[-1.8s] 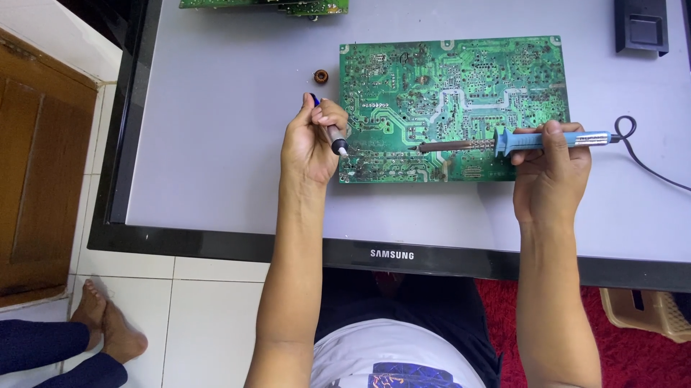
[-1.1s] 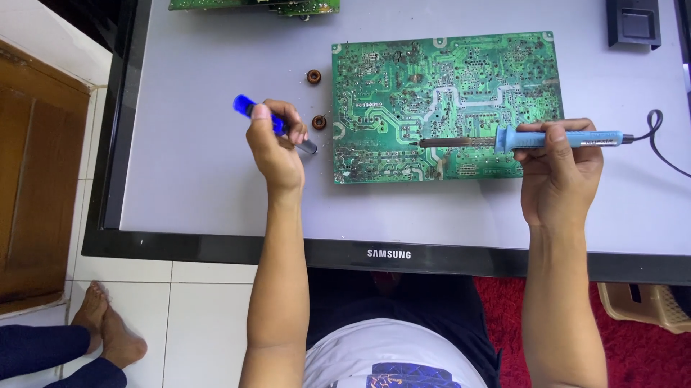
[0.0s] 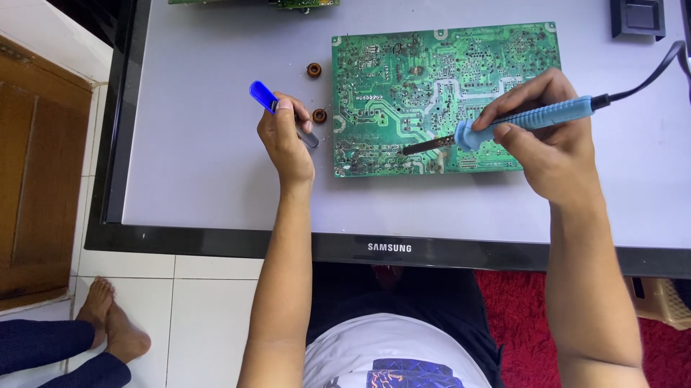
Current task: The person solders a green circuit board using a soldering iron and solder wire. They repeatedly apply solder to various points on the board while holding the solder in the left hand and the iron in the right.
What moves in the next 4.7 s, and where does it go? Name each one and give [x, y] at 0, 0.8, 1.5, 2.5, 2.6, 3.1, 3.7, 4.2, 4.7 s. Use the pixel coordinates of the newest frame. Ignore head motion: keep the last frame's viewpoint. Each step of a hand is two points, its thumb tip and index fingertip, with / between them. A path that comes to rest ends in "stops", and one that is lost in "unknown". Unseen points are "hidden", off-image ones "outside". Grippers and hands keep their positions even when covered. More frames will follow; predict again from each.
light blue soldering iron: [491, 128] [492, 124] [496, 161] [494, 126] [492, 122] [478, 100] [493, 123] [494, 136] [494, 129]
blue and silver desoldering pump: [284, 114] [282, 116] [282, 116] [286, 117] [286, 118] [287, 118] [288, 120] [273, 126] [300, 126]
left hand: [286, 104]/[303, 119] [284, 104]/[302, 121] [283, 106]/[300, 123] [288, 109]/[305, 125] [289, 108]/[305, 126] [289, 108]/[305, 126] [291, 109]/[307, 127] [270, 116]/[290, 130] [303, 114]/[323, 135]
right hand: [496, 126]/[509, 109] [485, 115]/[501, 109] [520, 147]/[533, 159] [508, 101]/[524, 108] [506, 95]/[521, 103] [484, 70]/[503, 72] [508, 97]/[519, 105] [515, 110]/[527, 122] [515, 100]/[527, 112]

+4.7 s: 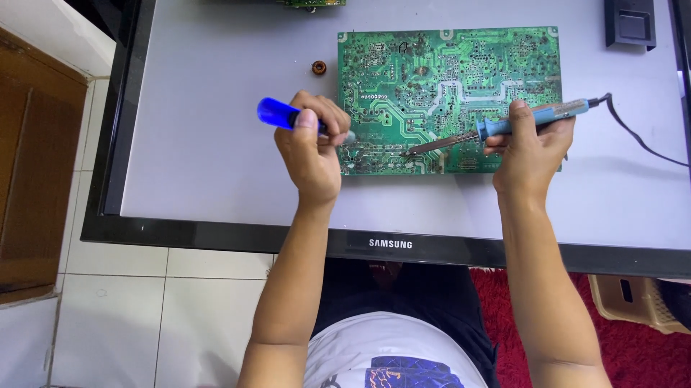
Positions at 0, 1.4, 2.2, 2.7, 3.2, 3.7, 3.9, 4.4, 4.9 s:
light blue soldering iron: [498, 128] [501, 128] [496, 129] [498, 111] [455, 63] [419, 58] [419, 50] [431, 49] [449, 52]
blue and silver desoldering pump: [308, 123] [373, 118] [350, 106] [285, 116] [301, 121] [300, 124] [301, 122] [296, 124] [294, 125]
left hand: [311, 111]/[330, 133] [376, 102]/[393, 126] [357, 94]/[371, 100] [284, 106]/[294, 110] [304, 110]/[315, 115] [304, 113]/[315, 118] [305, 111]/[316, 117] [300, 113]/[312, 120] [298, 115]/[310, 120]
right hand: [520, 100]/[531, 112] [527, 103]/[532, 112] [521, 107]/[521, 113] [513, 95]/[530, 89] [455, 18]/[483, 16] [408, 14]/[434, 24] [404, 10]/[428, 17] [425, 7]/[435, 20] [451, 9]/[463, 14]

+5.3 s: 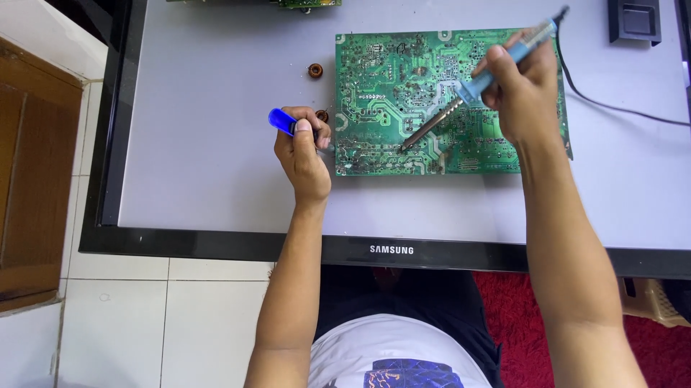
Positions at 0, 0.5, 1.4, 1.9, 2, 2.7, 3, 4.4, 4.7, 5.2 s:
light blue soldering iron: [477, 85] [504, 152] [490, 178] [495, 179] [492, 183] [492, 175] [491, 178] [495, 152] [493, 148] [492, 128]
blue and silver desoldering pump: [300, 133] [301, 134] [302, 135] [303, 134] [304, 133] [303, 135] [302, 137] [358, 130] [363, 132] [370, 135]
left hand: [304, 123]/[316, 127] [304, 123]/[316, 128] [305, 124]/[318, 130] [307, 124]/[318, 128] [307, 123]/[319, 128] [306, 125]/[318, 129] [304, 126]/[315, 130] [365, 119]/[377, 129] [371, 122]/[382, 132] [379, 126]/[391, 134]
right hand: [492, 48]/[506, 50] [533, 155]/[528, 147] [513, 188]/[507, 183] [520, 184]/[521, 182] [513, 189]/[512, 188] [515, 179]/[514, 176] [513, 185]/[512, 180] [525, 135]/[524, 149] [525, 125]/[523, 139] [517, 98]/[517, 111]

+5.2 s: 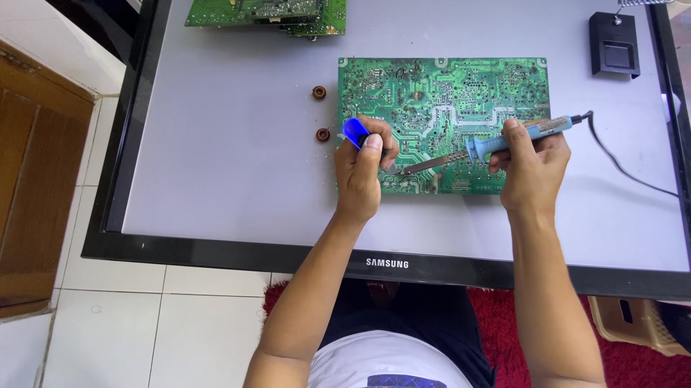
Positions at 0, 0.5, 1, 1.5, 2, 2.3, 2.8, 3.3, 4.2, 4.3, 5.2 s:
light blue soldering iron: [486, 147] [488, 161] [489, 159] [491, 165] [492, 165] [492, 165] [493, 164] [492, 163] [500, 160] [498, 159] [512, 162]
blue and silver desoldering pump: [368, 147] [375, 146] [371, 143] [372, 144] [372, 144] [374, 143] [376, 144] [376, 144] [328, 133] [302, 135] [315, 134]
left hand: [378, 138]/[388, 147] [382, 134]/[396, 147] [374, 131]/[388, 142] [374, 132]/[387, 143] [376, 132]/[389, 143] [378, 132]/[391, 143] [381, 132]/[394, 144] [381, 132]/[394, 144] [340, 118]/[340, 114] [310, 131]/[318, 128] [322, 125]/[338, 125]
right hand: [510, 120]/[510, 132] [520, 140]/[517, 150] [519, 141]/[515, 147] [515, 152]/[523, 154] [512, 155]/[524, 154] [512, 154]/[524, 153] [512, 154]/[522, 152] [517, 150]/[521, 151] [536, 148]/[525, 152] [532, 148]/[520, 153] [552, 150]/[542, 152]

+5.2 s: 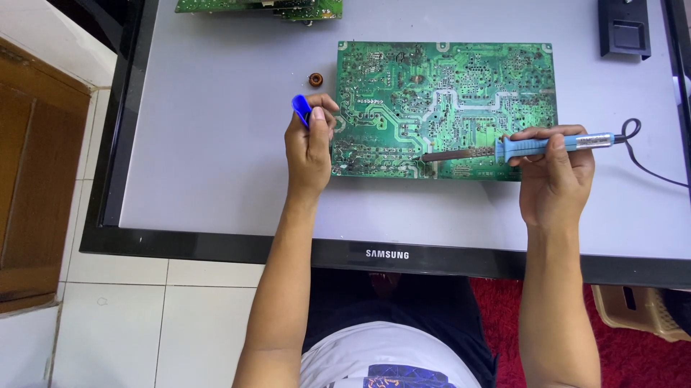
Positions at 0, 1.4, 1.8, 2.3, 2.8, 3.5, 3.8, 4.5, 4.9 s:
light blue soldering iron: [514, 149] [458, 140] [459, 139] [450, 148] [456, 131] [506, 129] [507, 129] [505, 143] [506, 154]
blue and silver desoldering pump: [312, 121] [305, 130] [305, 130] [304, 129] [307, 130] [304, 134] [297, 133] [303, 132] [305, 131]
left hand: [318, 111]/[335, 111] [307, 117]/[323, 127] [306, 116]/[322, 126] [306, 116]/[322, 126] [308, 117]/[324, 127] [305, 120]/[320, 129] [299, 119]/[315, 127] [306, 118]/[321, 128] [307, 117]/[322, 128]
right hand: [556, 135]/[545, 137] [443, 145]/[450, 138] [443, 141]/[449, 133] [440, 155]/[437, 148] [442, 130]/[450, 127] [521, 116]/[524, 118] [532, 117]/[531, 117] [524, 139]/[529, 136] [531, 160]/[531, 152]

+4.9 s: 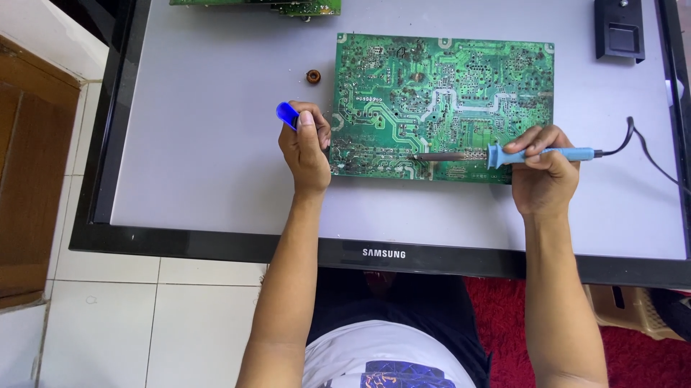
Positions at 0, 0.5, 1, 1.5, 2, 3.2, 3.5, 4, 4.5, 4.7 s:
blue and silver desoldering pump: [303, 129] [304, 129] [280, 113] [357, 110] [386, 117] [407, 115] [290, 112] [297, 127] [308, 119] [309, 117]
left hand: [306, 115]/[321, 126] [307, 115]/[322, 125] [275, 97]/[294, 108] [362, 91]/[376, 103] [394, 101]/[405, 109] [437, 115]/[435, 111] [297, 99]/[306, 101] [281, 113]/[313, 139] [315, 106]/[337, 109] [313, 104]/[335, 107]
right hand: [530, 162]/[531, 154] [534, 179]/[530, 169] [527, 191]/[526, 181] [524, 184]/[529, 184] [527, 184]/[530, 180] [536, 172]/[540, 167] [536, 158]/[536, 153] [524, 146]/[530, 145] [525, 138]/[532, 143] [525, 141]/[533, 149]

